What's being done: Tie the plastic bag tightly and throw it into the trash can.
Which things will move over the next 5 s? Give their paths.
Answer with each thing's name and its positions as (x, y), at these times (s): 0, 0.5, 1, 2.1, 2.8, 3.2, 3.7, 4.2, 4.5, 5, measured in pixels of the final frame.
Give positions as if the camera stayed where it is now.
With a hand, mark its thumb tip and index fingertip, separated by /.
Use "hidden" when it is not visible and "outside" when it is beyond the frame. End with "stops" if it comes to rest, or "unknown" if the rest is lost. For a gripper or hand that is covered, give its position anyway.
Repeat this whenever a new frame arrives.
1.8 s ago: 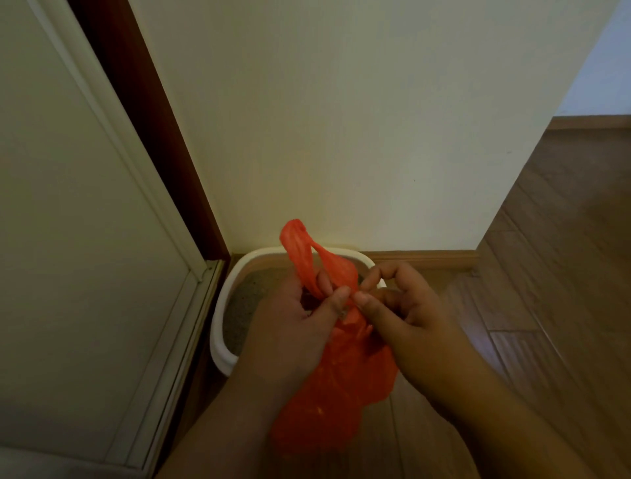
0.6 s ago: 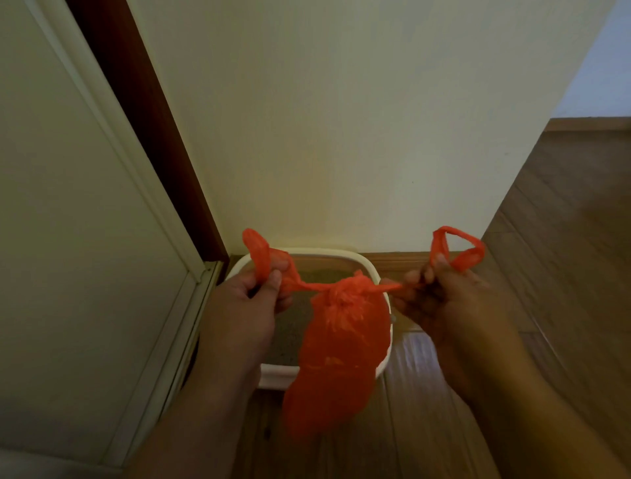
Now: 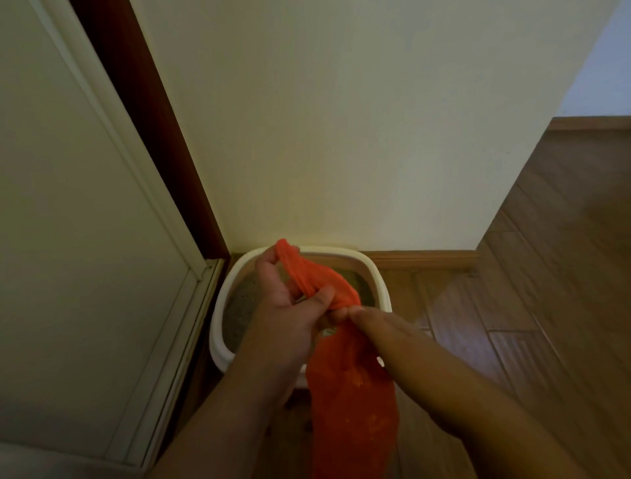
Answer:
red plastic bag: (350, 380) (353, 384) (367, 395) (352, 430) (364, 323) hidden hidden hidden hidden hidden
left hand: (327, 287)/(295, 239) (354, 304)/(366, 264) (363, 312)/(361, 294) (394, 365)/(369, 279) (382, 250)/(379, 203) unknown
right hand: (344, 305)/(333, 324) (376, 294)/(358, 288) (352, 298)/(372, 223) (349, 297)/(344, 300) (345, 180)/(356, 182) unknown

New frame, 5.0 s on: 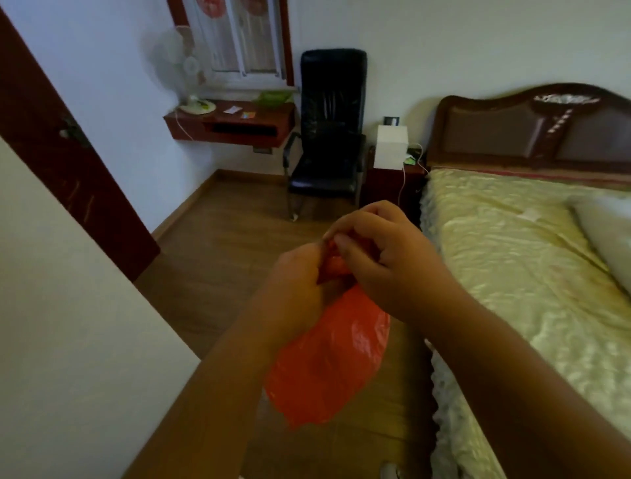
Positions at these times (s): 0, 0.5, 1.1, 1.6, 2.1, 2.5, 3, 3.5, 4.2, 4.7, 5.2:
red plastic bag: (333, 341) (382, 301) (426, 205) (406, 160) (376, 129) (386, 119) (397, 106) (378, 105) (375, 168) (372, 216) (368, 233)
left hand: (354, 271)/(361, 253) (408, 254)/(413, 237) (436, 177)/(439, 164) (422, 143)/(425, 132) (394, 119)/(396, 109) (401, 111)/(402, 103) (403, 99)/(404, 95) (386, 100)/(387, 96) (379, 165)/(381, 162) (373, 212)/(375, 213) (366, 231)/(368, 232)
right hand: (334, 239)/(324, 234) (389, 227)/(395, 224) (419, 158)/(421, 156) (408, 129)/(410, 128) (385, 107)/(387, 105) (392, 100)/(393, 98) (398, 89)/(400, 89) (381, 94)/(383, 91) (378, 158)/(378, 156) (374, 209)/(374, 208) (371, 227)/(372, 226)

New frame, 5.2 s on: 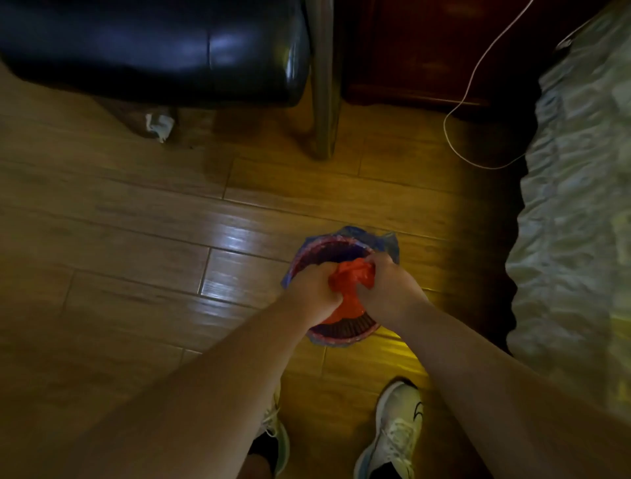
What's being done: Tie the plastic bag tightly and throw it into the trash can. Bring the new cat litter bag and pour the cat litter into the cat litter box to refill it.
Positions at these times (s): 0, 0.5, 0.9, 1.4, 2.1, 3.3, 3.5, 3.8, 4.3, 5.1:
red plastic bag: (348, 294) (337, 275) (335, 285) (339, 282) (347, 285) hidden hidden hidden hidden hidden
left hand: (340, 292)/(348, 280) (338, 285)/(338, 255) (330, 294)/(329, 271) (339, 286)/(335, 265) (339, 266)/(336, 250) unknown
right hand: (359, 278)/(366, 259) (339, 277)/(344, 260) (350, 282)/(346, 265) (342, 292)/(353, 275) (362, 256)/(370, 247) unknown

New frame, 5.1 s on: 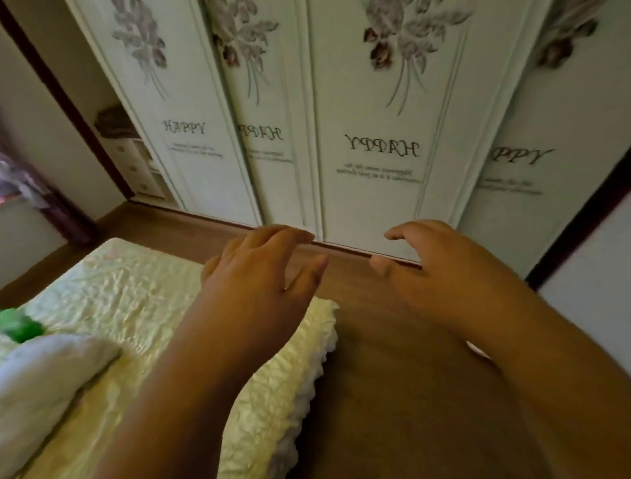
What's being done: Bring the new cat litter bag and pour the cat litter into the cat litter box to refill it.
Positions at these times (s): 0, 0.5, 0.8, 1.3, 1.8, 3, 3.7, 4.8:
left hand: (328, 253)/(317, 230) (466, 238)/(456, 224) (475, 211)/(460, 201) (441, 157)/(432, 155) (413, 104)/(408, 106) (299, 97)/(285, 101) (221, 85)/(210, 93) (128, 74)/(120, 80)
right hand: (369, 255)/(380, 226) (503, 265)/(518, 246) (519, 238)/(531, 216) (479, 181)/(487, 166) (436, 124)/(444, 114) (310, 98)/(302, 95) (228, 94)/(220, 91) (141, 82)/(136, 79)

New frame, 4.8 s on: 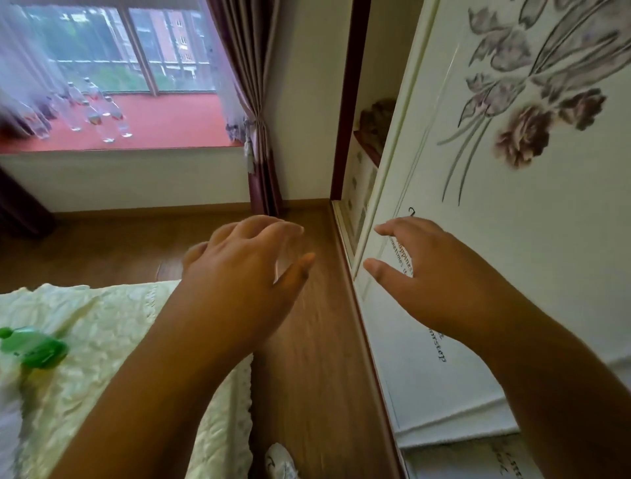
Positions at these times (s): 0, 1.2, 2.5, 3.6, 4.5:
left hand: (319, 252)/(308, 220) (251, 84)/(240, 89) (130, 30)/(120, 33) outside outside
right hand: (366, 257)/(372, 219) (273, 92)/(272, 83) (144, 36)/(135, 31) (15, 41)/(3, 40) outside

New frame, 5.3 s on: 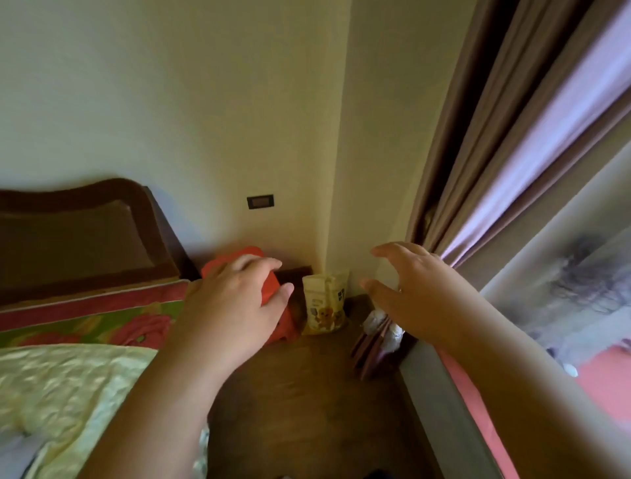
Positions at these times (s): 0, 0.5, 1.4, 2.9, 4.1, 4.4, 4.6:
yellow and white cat litter bag: (324, 303) (324, 303) (321, 302) (329, 297) (281, 217) (253, 216) (220, 223)
left hand: (292, 281)/(284, 258) (290, 211)/(280, 204) (301, 256)/(296, 250) (309, 236)/(308, 237) (211, 92)/(218, 119) (163, 98)/(178, 117) (121, 113)/(139, 121)
right hand: (359, 275)/(370, 242) (333, 209)/(337, 193) (322, 265)/(324, 262) (324, 237)/(327, 238) (259, 103)/(260, 101) (212, 102)/(216, 99) (171, 107)/(174, 106)

